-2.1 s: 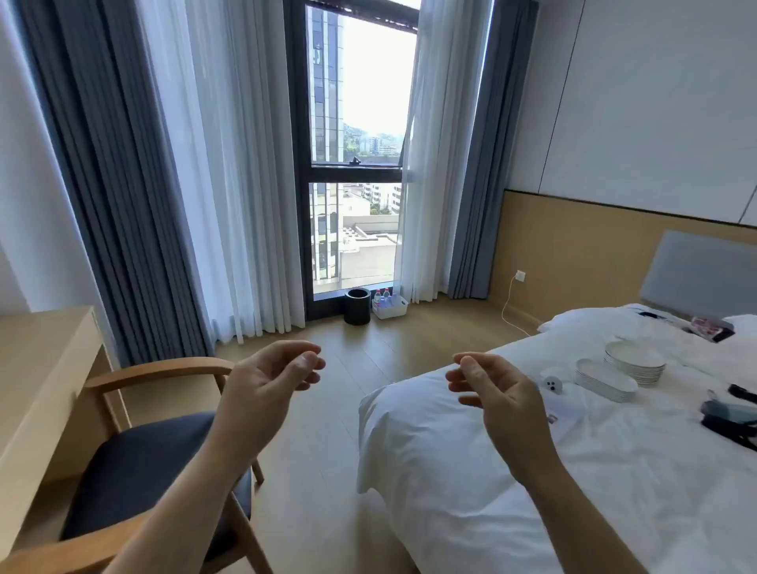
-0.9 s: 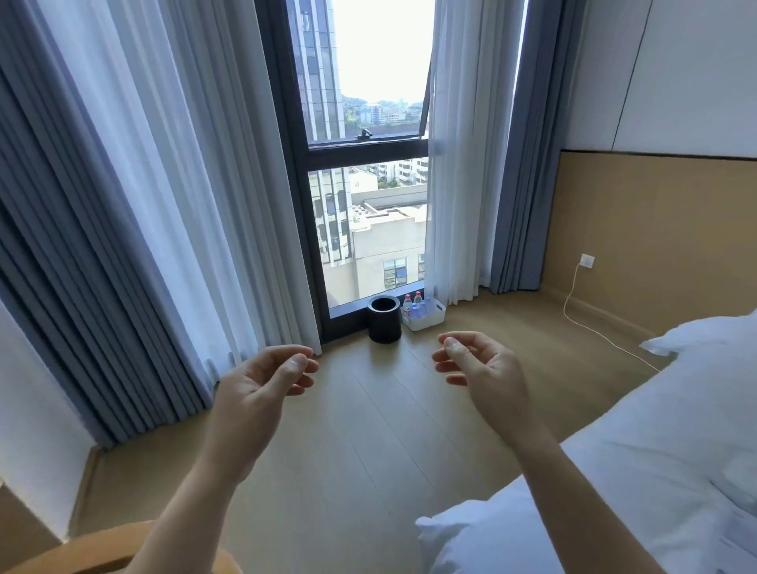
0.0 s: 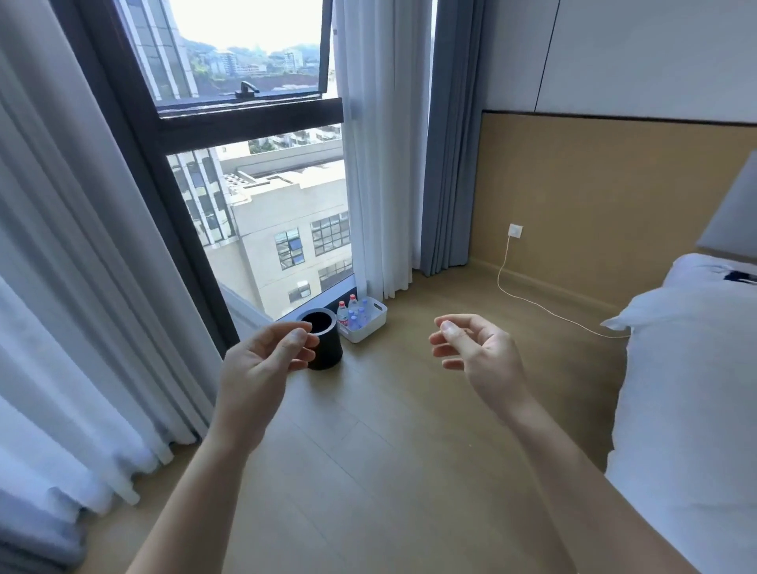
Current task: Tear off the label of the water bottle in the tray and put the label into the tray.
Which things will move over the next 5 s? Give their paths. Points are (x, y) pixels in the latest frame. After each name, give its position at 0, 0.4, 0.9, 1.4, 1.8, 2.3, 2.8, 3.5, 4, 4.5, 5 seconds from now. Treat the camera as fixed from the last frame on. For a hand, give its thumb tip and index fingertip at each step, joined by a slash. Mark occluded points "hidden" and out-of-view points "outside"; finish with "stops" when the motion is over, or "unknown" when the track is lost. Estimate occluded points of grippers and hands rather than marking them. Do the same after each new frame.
small blue-capped water bottle: hidden hidden (365, 305) (365, 305) (365, 305) (365, 305) (365, 305) (366, 306) (369, 281) stops
clear and blue bottle label: hidden hidden hidden hidden hidden hidden hidden (366, 322) (369, 298) stops
left hand: (298, 331)/(313, 330) (322, 262)/(331, 261) (355, 198)/(362, 196) (358, 174)/(363, 172) (350, 177)/(354, 173) (351, 211)/(353, 209) (358, 274)/(360, 273) (358, 288)/(359, 287) (374, 292)/(363, 287) (370, 286)/(364, 283) (366, 287)/(365, 286)
right hand: (445, 323)/(435, 326) (419, 263)/(412, 264) (426, 199)/(422, 201) (405, 177)/(401, 179) (383, 182)/(379, 183) (374, 208)/(373, 206) (375, 273)/(374, 272) (363, 305)/(361, 302) (369, 274)/(366, 274) stops

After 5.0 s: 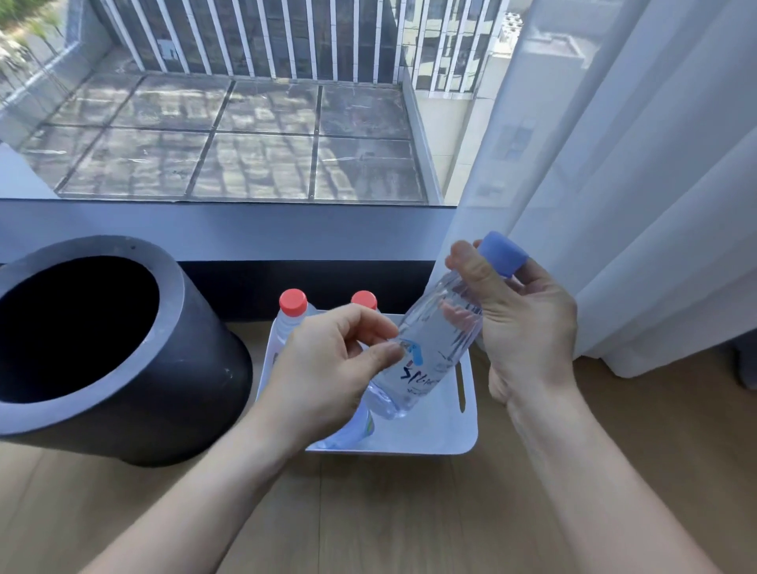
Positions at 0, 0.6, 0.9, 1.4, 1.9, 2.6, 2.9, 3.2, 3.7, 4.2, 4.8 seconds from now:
small blue-capped water bottle: (438, 331) (433, 319) (442, 315) (516, 328) (571, 320) (515, 327) (430, 341) (406, 353) (381, 375) (370, 378) (370, 378)
water bottle with purple logo cap: (349, 431) (349, 431) (349, 431) (349, 431) (349, 431) (349, 431) (349, 431) (349, 431) (349, 431) (344, 416) (364, 351)
clear and blue bottle label: (416, 365) (386, 340) (380, 333) (360, 336) (414, 391) (410, 412) stops
left hand: (402, 346)/(399, 343) (359, 312)/(367, 325) (348, 309)/(353, 324) (344, 318)/(346, 325) (416, 358)/(418, 364) (365, 321)/(370, 324) (315, 342)/(323, 343) (278, 355)/(283, 347) (328, 386)/(336, 356) (334, 395)/(347, 375) (363, 284)/(358, 263)
right hand: (451, 245)/(463, 250) (437, 273)/(471, 265) (447, 263)/(475, 257) (504, 257)/(549, 260) (559, 253)/(621, 261) (485, 277)/(515, 267) (414, 321)/(433, 305) (399, 345)/(403, 330) (380, 374)/(379, 355) (391, 386)/(375, 344) (334, 368)/(357, 320)

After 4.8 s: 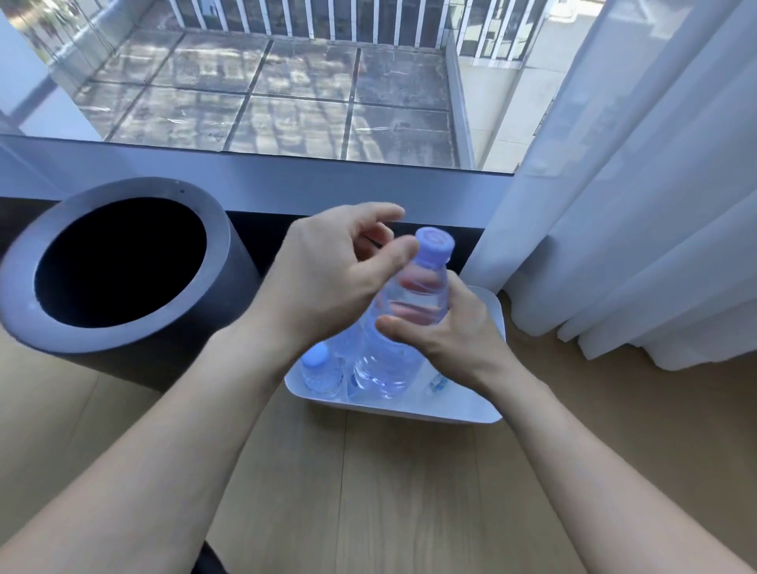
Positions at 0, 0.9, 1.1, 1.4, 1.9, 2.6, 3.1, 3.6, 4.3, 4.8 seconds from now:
small blue-capped water bottle: (321, 369) (321, 369) (321, 369) (321, 369) (321, 369) (316, 382) (353, 354) (464, 220) (513, 239) (513, 270)
water bottle with purple logo cap: (405, 314) (497, 297) (504, 293) (529, 267) (461, 331) (417, 386) (441, 379) stops
purple-lettered bottle label: hidden (379, 369) (418, 372) (492, 379) (473, 389) stops
clear and blue bottle label: hidden hidden hidden hidden hidden hidden (349, 376) (447, 258) (461, 274) (434, 282)
left hand: (414, 242)/(409, 221) (388, 395)/(383, 396) (399, 395)/(384, 404) (467, 393)/(476, 386) (378, 316)/(388, 305) (342, 361)/(323, 342) (359, 327)/(356, 314) (436, 204)/(423, 198) (441, 263)/(439, 267) (420, 245)/(417, 254)
right hand: (376, 326)/(399, 283) (470, 308)/(489, 286) (476, 302)/(498, 284) (493, 279)/(523, 259) (438, 343)/(468, 296) (401, 415)/(415, 364) (399, 384)/(411, 308) (399, 297)/(424, 244) (484, 202)/(491, 197) (506, 216)/(517, 225)

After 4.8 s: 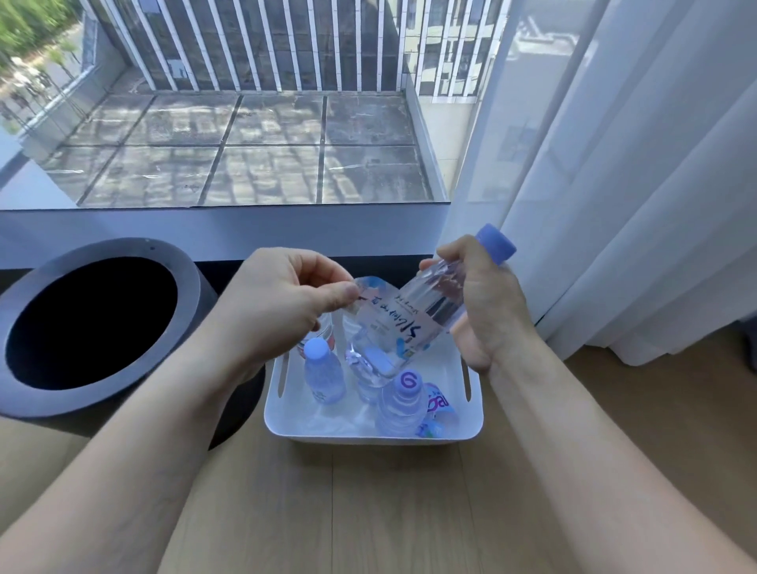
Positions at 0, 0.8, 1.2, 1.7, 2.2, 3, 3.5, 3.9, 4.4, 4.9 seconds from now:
small blue-capped water bottle: (428, 303) (473, 288) (511, 272) (519, 272) (364, 304) (358, 402) (356, 416) stops
small blue-capped water bottle: (323, 370) (323, 370) (323, 370) (323, 370) (323, 370) (335, 375) (339, 293) (444, 266) (425, 290) (459, 267)
clear and blue bottle label: (388, 314) (373, 300) (443, 381) stops
clear and blue bottle label: hidden hidden hidden hidden hidden hidden (356, 331) (428, 286) (420, 310) (405, 291)
left hand: (359, 285)/(355, 295) (349, 296)/(343, 300) (434, 366)/(432, 367) (434, 355)/(439, 343) (306, 304)/(306, 292) (331, 361)/(331, 345) (349, 227)/(343, 215) (394, 294)/(411, 275) (406, 317)/(406, 278) (361, 257)/(365, 271)
right hand: (434, 252)/(441, 260) (455, 246)/(495, 268) (492, 227)/(529, 248) (495, 232)/(531, 254) (341, 282)/(386, 259) (383, 392)/(360, 379) (322, 325)/(328, 278) (432, 255)/(414, 251) (418, 275)/(404, 268) (432, 235)/(446, 239)

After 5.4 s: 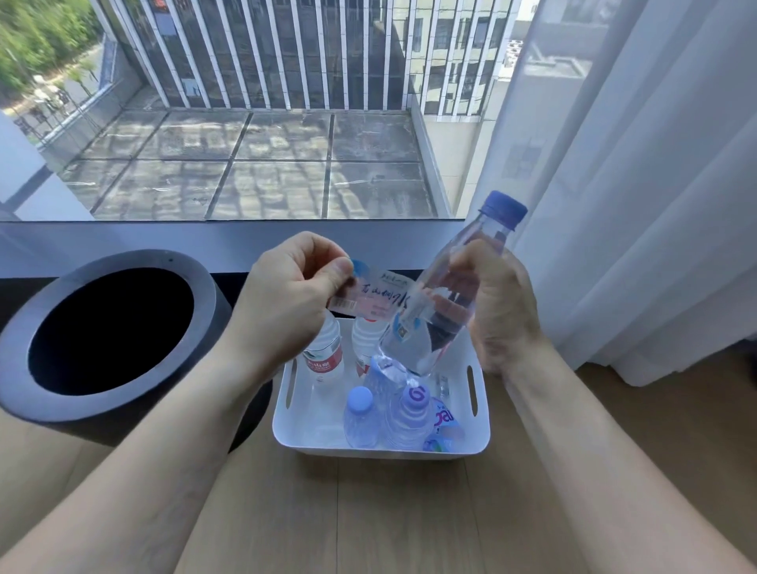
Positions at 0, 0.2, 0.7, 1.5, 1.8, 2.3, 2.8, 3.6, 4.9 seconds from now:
small blue-capped water bottle: (447, 290) (459, 276) (492, 264) (528, 284) (390, 309) (327, 359) (283, 378) (287, 398) (287, 398)
red-capped water bottle: (323, 350) (323, 350) (323, 350) (323, 350) (323, 350) (323, 350) (323, 350) (318, 341) (383, 306)
clear and blue bottle label: (378, 298) (376, 281) (418, 373) (430, 385) stops
red and white bottle label: (323, 359) (323, 359) (323, 359) (323, 359) (323, 359) (323, 359) (323, 359) (322, 358) (381, 301)
left hand: (343, 257)/(350, 266) (335, 252)/(341, 263) (405, 354)/(407, 355) (407, 324)/(413, 329) (389, 247)/(393, 237) (349, 316)/(334, 298) (314, 345)/(305, 330) (334, 334)/(320, 291) (353, 271)/(363, 262)
right hand: (449, 260)/(454, 258) (452, 227)/(469, 239) (464, 229)/(503, 233) (477, 258)/(508, 254) (342, 313)/(377, 259) (341, 358)/(337, 316) (383, 309)/(350, 292) (401, 316)/(374, 302) (371, 365)/(386, 304)

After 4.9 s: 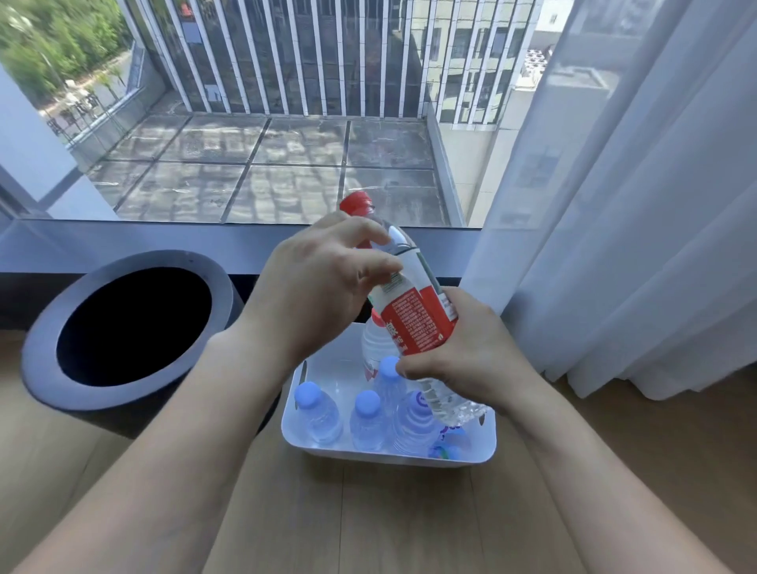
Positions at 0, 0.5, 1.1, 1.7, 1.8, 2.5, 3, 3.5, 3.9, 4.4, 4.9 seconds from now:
red-capped water bottle: (412, 310) (423, 284) (424, 275) (390, 283) (381, 294) (313, 249) (328, 279) (334, 330) (332, 336) (329, 346) (329, 346)
red-capped water bottle: (377, 346) (377, 346) (377, 346) (377, 346) (377, 346) (377, 346) (377, 346) (377, 346) (377, 346) (371, 277) (406, 272)
red and white bottle label: (410, 305) (411, 282) (405, 283) (398, 295) (389, 311) (487, 328) (467, 396) (449, 393) stops
left hand: (384, 275)/(393, 266) (341, 240)/(348, 243) (327, 183)/(331, 184) (382, 227)/(393, 213) (381, 244)/(389, 225) (348, 217)/(287, 201) (359, 263)/(311, 240) (356, 335)/(332, 313) (382, 311)/(382, 271) (378, 251)/(375, 228) (410, 246)/(373, 197)
right hand: (397, 369)/(412, 309) (397, 346)/(418, 295) (396, 336)/(423, 283) (434, 264)/(366, 316) (398, 291)/(364, 309) (508, 338)/(513, 324) (492, 380)/(487, 379) (447, 337)/(437, 312) (430, 333)/(419, 308) (416, 327)/(431, 282) (371, 328)/(392, 293)

